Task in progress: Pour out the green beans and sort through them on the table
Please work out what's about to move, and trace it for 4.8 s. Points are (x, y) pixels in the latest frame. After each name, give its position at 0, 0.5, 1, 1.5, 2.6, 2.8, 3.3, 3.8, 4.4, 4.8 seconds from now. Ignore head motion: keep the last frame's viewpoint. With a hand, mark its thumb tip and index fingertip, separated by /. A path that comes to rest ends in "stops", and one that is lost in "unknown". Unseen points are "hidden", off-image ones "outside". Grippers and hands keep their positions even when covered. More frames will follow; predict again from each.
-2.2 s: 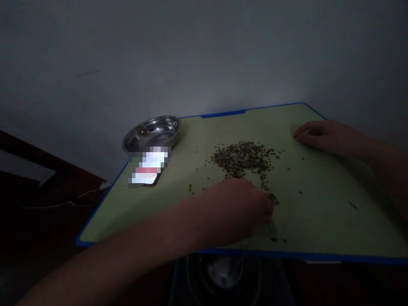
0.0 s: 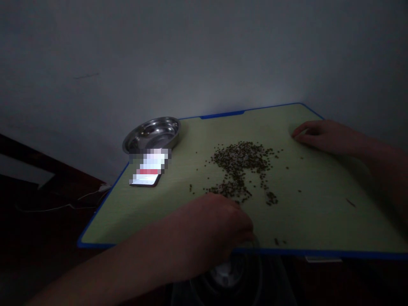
clear plastic protractor: (249, 243) (248, 242) (268, 231) (313, 240) (185, 196) (180, 188) (193, 150) (198, 155) (194, 177) (181, 203)
left hand: (244, 237)/(243, 252) (245, 235)/(243, 250) (263, 226)/(260, 239) (314, 237)/(303, 237) (189, 177)/(192, 181) (180, 174)/(186, 173) (188, 144)/(191, 145) (195, 149)/(201, 150) (193, 169)/(200, 172) (185, 192)/(192, 195)

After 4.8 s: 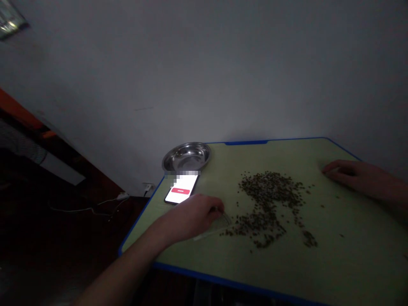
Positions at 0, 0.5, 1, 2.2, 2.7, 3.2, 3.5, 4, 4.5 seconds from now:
clear plastic protractor: (213, 225) (220, 242) (266, 228) (246, 202) (240, 167) (240, 184) (229, 207) (218, 214) (209, 228)
pile of green mung beans: (270, 200) (270, 200) (278, 202) (276, 201) stops
left hand: (218, 214)/(222, 218) (221, 223)/(220, 219) (264, 206)/(262, 204) (251, 184)/(246, 183) (240, 160)/(243, 161) (246, 173)/(250, 175) (242, 195)/(245, 200) (231, 203)/(230, 206) (219, 216)/(216, 223)

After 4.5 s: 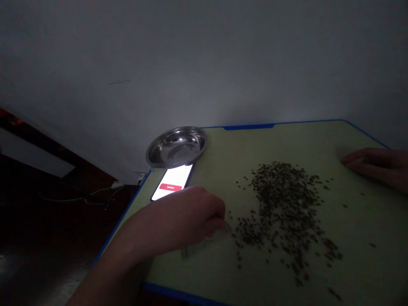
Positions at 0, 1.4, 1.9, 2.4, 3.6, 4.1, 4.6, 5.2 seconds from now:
clear plastic protractor: (205, 240) (210, 245) (212, 250) (213, 253) (229, 256) (239, 258) (258, 273) (273, 302)
pile of green mung beans: (285, 204) (285, 204) (285, 204) (285, 204) (295, 209) (298, 211) (299, 215) (299, 215)
left hand: (218, 223)/(214, 232) (224, 225)/(221, 235) (224, 231)/(223, 241) (229, 229)/(225, 237) (244, 228)/(237, 233) (254, 231)/(247, 239) (266, 253)/(259, 260) (280, 286)/(277, 291)

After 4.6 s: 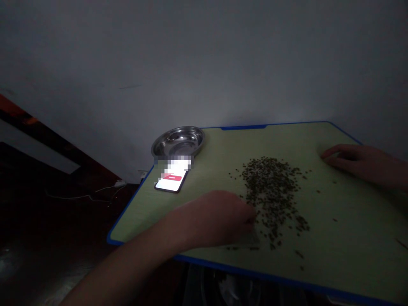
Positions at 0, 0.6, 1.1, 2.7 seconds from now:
clear plastic protractor: (239, 238) (249, 257) (248, 260) (218, 236)
left hand: (247, 225)/(242, 232) (256, 248)/(254, 254) (253, 249)/(252, 257) (221, 210)/(224, 199)

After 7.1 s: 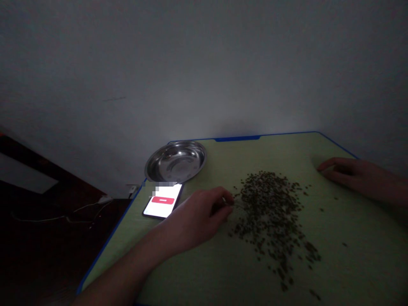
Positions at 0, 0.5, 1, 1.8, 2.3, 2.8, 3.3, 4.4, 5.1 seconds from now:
clear plastic protractor: (223, 219) (224, 234) (219, 249) (215, 245) (224, 247) (225, 266) (232, 264) (225, 250) (237, 255)
left hand: (230, 210)/(233, 210) (221, 228)/(224, 228) (216, 239)/(218, 239) (212, 232)/(211, 233) (225, 231)/(227, 233) (222, 255)/(226, 254) (230, 250)/(232, 252) (219, 244)/(220, 246) (233, 246)/(231, 251)

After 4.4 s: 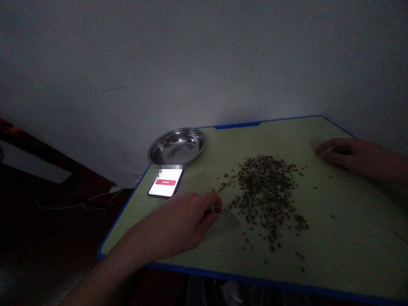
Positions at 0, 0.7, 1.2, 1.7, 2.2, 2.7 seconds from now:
clear plastic protractor: (219, 221) (229, 224) (230, 235) (230, 241) (235, 237) (251, 253)
left hand: (214, 216)/(215, 218) (225, 216)/(225, 222) (225, 222)/(225, 230) (226, 233)/(221, 239) (231, 225)/(225, 233) (245, 239)/(244, 243)

